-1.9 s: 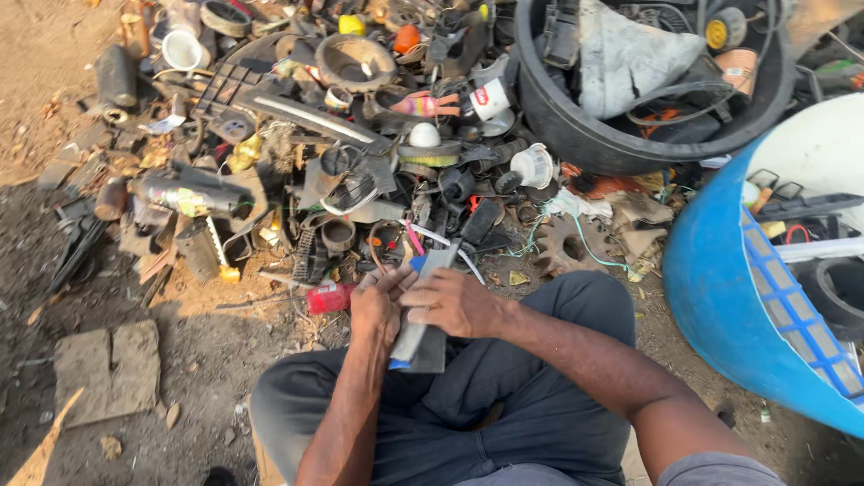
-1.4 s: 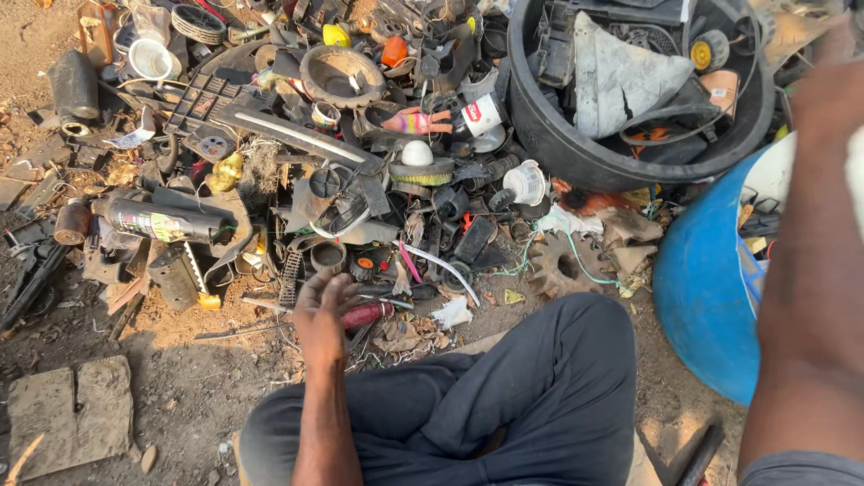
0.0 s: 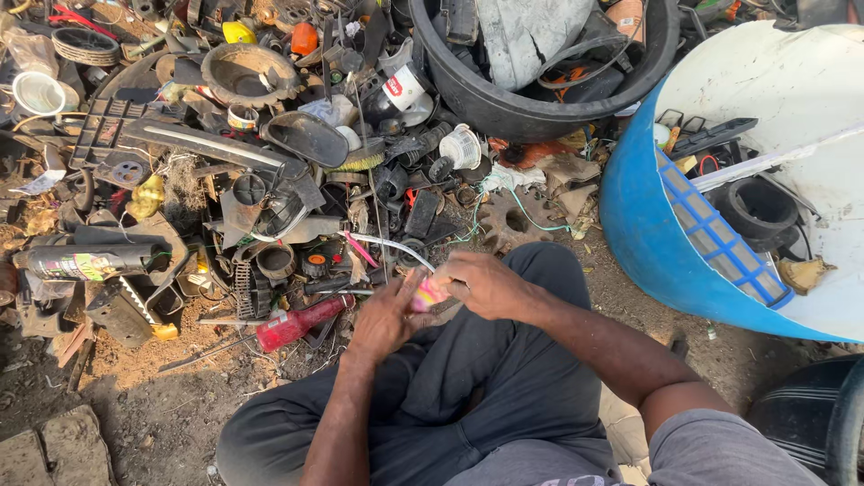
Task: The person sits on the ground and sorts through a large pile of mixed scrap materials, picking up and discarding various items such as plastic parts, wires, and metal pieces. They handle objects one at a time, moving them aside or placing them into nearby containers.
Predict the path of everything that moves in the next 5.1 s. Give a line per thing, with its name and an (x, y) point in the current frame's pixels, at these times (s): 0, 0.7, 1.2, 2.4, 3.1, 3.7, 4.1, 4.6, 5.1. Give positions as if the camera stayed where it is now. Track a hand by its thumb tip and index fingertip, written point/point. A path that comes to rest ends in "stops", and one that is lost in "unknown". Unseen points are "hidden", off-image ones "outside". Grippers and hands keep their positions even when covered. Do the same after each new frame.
pink plastic doll: (429, 292) (429, 210) hidden hidden hidden hidden hidden hidden hidden
thin gray wire: (374, 203) (320, 241) (380, 281) (332, 305) (376, 266) (370, 273) (383, 283) (373, 286) (454, 422)
left hand: (435, 325)/(420, 270) (306, 281)/(296, 275) (385, 312)/(392, 310) (286, 302)/(300, 296) (385, 286)/(355, 253) (297, 276)/(322, 246) (378, 283)/(367, 260) (373, 287)/(372, 301) (439, 452)/(450, 463)
right hand: (447, 289)/(439, 280) (468, 215)/(464, 204) (401, 242)/(372, 218) (354, 338)/(346, 326) (398, 246)/(387, 246) (388, 272)/(371, 251) (398, 302)/(369, 247) (400, 308)/(381, 276) (490, 444)/(495, 427)

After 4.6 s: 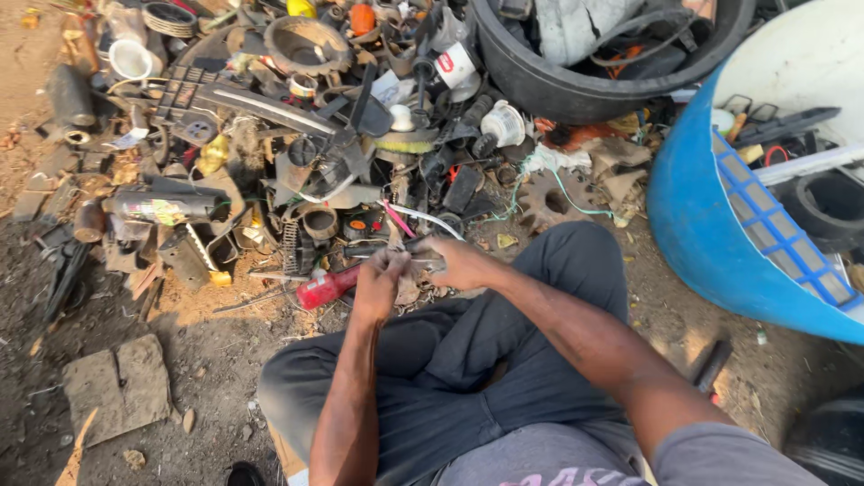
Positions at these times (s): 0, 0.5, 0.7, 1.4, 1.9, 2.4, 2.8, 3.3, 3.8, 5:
thin gray wire: (410, 257) (478, 380) (516, 319) (583, 211) (479, 297) outside hidden hidden hidden hidden
small black plastic part: hidden hidden hidden hidden hidden hidden hidden (553, 145) (503, 150) (397, 231)
left hand: (410, 258)/(408, 272) (460, 405)/(470, 421) (454, 454)/(445, 456) (378, 290)/(386, 288) (466, 283)/(478, 290) (417, 240)/(418, 229) (327, 222)/(328, 217) (337, 272)/(310, 258) (384, 247)/(377, 235) (388, 236)/(386, 228)
right hand: (435, 281)/(419, 249) (511, 411)/(518, 396) (587, 425)/(587, 402) (595, 219)/(591, 206) (486, 327)/(481, 242) outside (825, 344)/(830, 337) (566, 150)/(561, 132) (515, 156)/(505, 150) (410, 230)/(405, 188)

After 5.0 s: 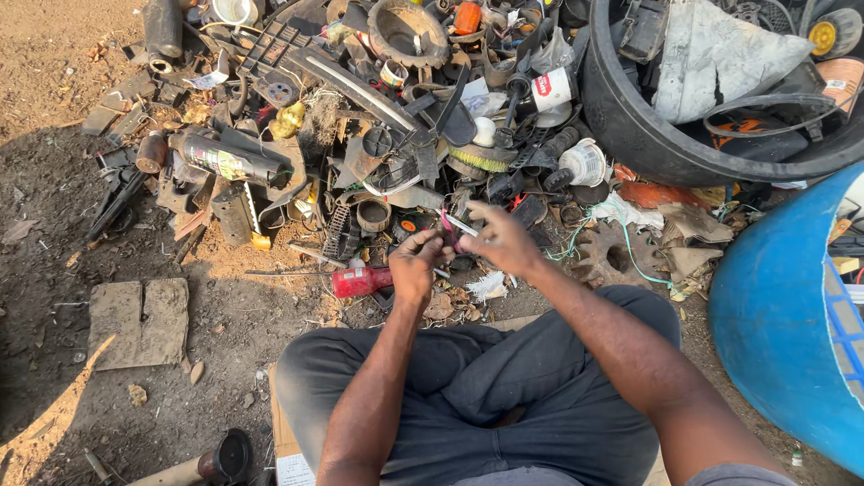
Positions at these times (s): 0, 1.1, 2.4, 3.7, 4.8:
small black plastic part: (448, 239) (452, 255) (453, 233) (481, 214) (444, 245)
left hand: (436, 240)/(436, 231) (451, 257)/(452, 250) (436, 240)/(432, 229) (444, 250)/(440, 236) (437, 243)/(438, 237)
right hand: (464, 243)/(470, 199) (463, 252)/(460, 247) (467, 235)/(458, 227) (484, 220)/(477, 210) (460, 259)/(452, 236)

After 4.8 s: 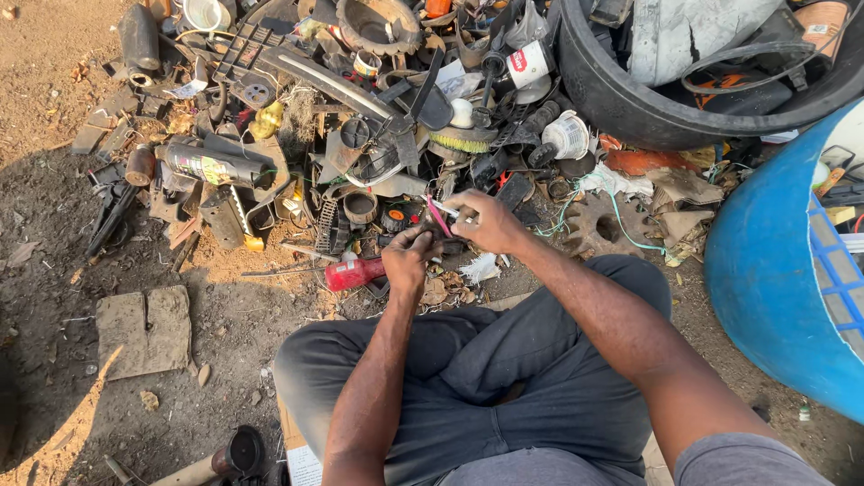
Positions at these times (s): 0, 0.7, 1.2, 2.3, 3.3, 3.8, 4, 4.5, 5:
small black plastic part: (435, 232) (446, 232) (443, 225) (668, 325) (630, 357) hidden hidden hidden hidden
green scrub brush: (463, 140) (463, 140) (463, 140) (463, 140) (463, 140) (463, 140) (463, 140) (463, 140) (563, 128)
left hand: (428, 231)/(429, 225) (443, 240)/(443, 231) (418, 252)/(417, 237) (386, 248)/(380, 233) (400, 245)/(397, 230) (404, 242)/(399, 228) (390, 238)/(384, 225) (385, 228)/(385, 234) (407, 230)/(405, 226)
right hand: (451, 245)/(441, 223) (449, 230)/(444, 224) (433, 230)/(430, 222) (664, 318)/(668, 313) (615, 357)/(608, 350) (639, 340)/(625, 343) (649, 355)/(643, 341) (476, 143)/(469, 122) (586, 106)/(590, 99)

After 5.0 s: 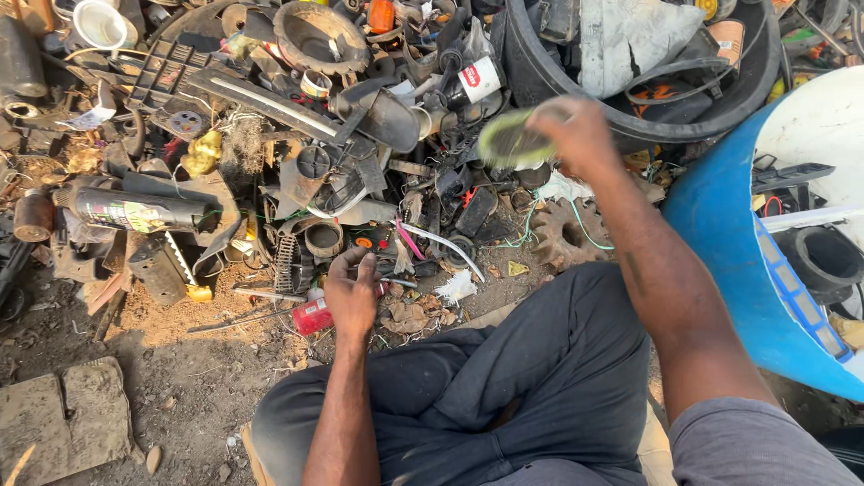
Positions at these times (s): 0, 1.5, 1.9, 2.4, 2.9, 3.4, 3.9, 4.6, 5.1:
green scrub brush: (516, 140) outside stops
gray plastic pipe piece: hidden (455, 135) (529, 75) hidden hidden hidden hidden hidden hidden
black oval plastic shell: (381, 117) (381, 117) (381, 117) (368, 113) outside hidden hidden hidden hidden
round dusty black bowl-shaped housing: (320, 39) (320, 39) (320, 39) (320, 39) (320, 39) (315, 38) (411, 100) (474, 110) (635, 40)
black plastic panel: hidden hidden hidden hidden hidden hidden hidden (247, 213) (303, 203)
left hand: (369, 256)/(364, 251) (377, 263)/(369, 259) (383, 263)/(377, 257) (375, 258)/(370, 256) (388, 257)/(382, 250) (355, 260)/(352, 257) (230, 236)/(217, 230) (209, 267)/(215, 265) (249, 250)/(244, 240)
right hand: (536, 119)/(537, 112) (460, 158)/(460, 127) (523, 82)/(520, 74) (389, 124)/(406, 100) (593, 21)/outside (332, 68)/(319, 55) (461, 88)/(450, 89) (530, 88)/(525, 76) (615, 89)/(622, 54)

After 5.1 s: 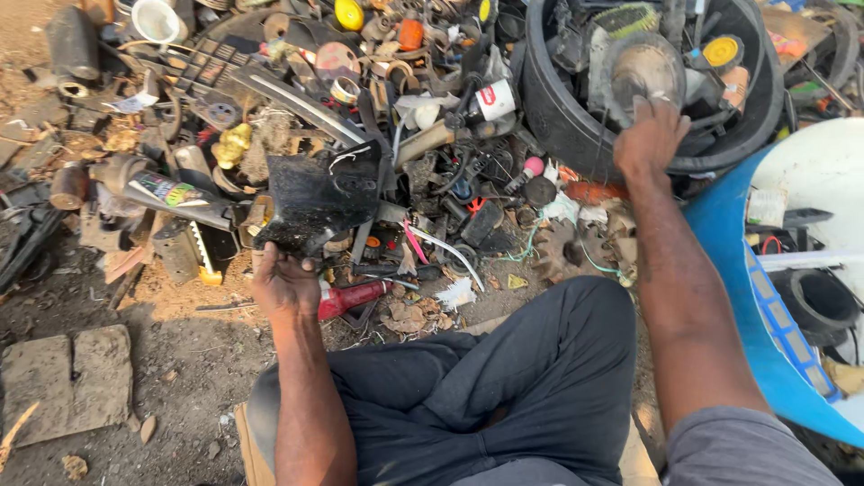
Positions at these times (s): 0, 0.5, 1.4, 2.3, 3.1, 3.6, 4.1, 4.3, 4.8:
round dusty black bowl-shaped housing: (645, 78) (641, 83) hidden (407, 211) (400, 216) (406, 221) (419, 221) (350, 211) (382, 265)
black plastic panel: (321, 200) (364, 213) hidden (351, 302) stops
left hand: (267, 238)/(263, 228) (308, 233)/(308, 232) (324, 231)/(302, 218) (389, 248)/(371, 227) (381, 253)/(362, 237) (390, 254)/(366, 230) (386, 249)/(375, 226) (341, 245)/(327, 229) (499, 275)/(465, 218)
right hand: (623, 121)/(631, 90) (558, 166)/(578, 150) (637, 142)/(628, 144) (465, 323)/(459, 317) (430, 302)/(437, 280) (434, 277)/(434, 275) (479, 242)/(479, 244) (517, 227)/(514, 234) (582, 234)/(567, 237)

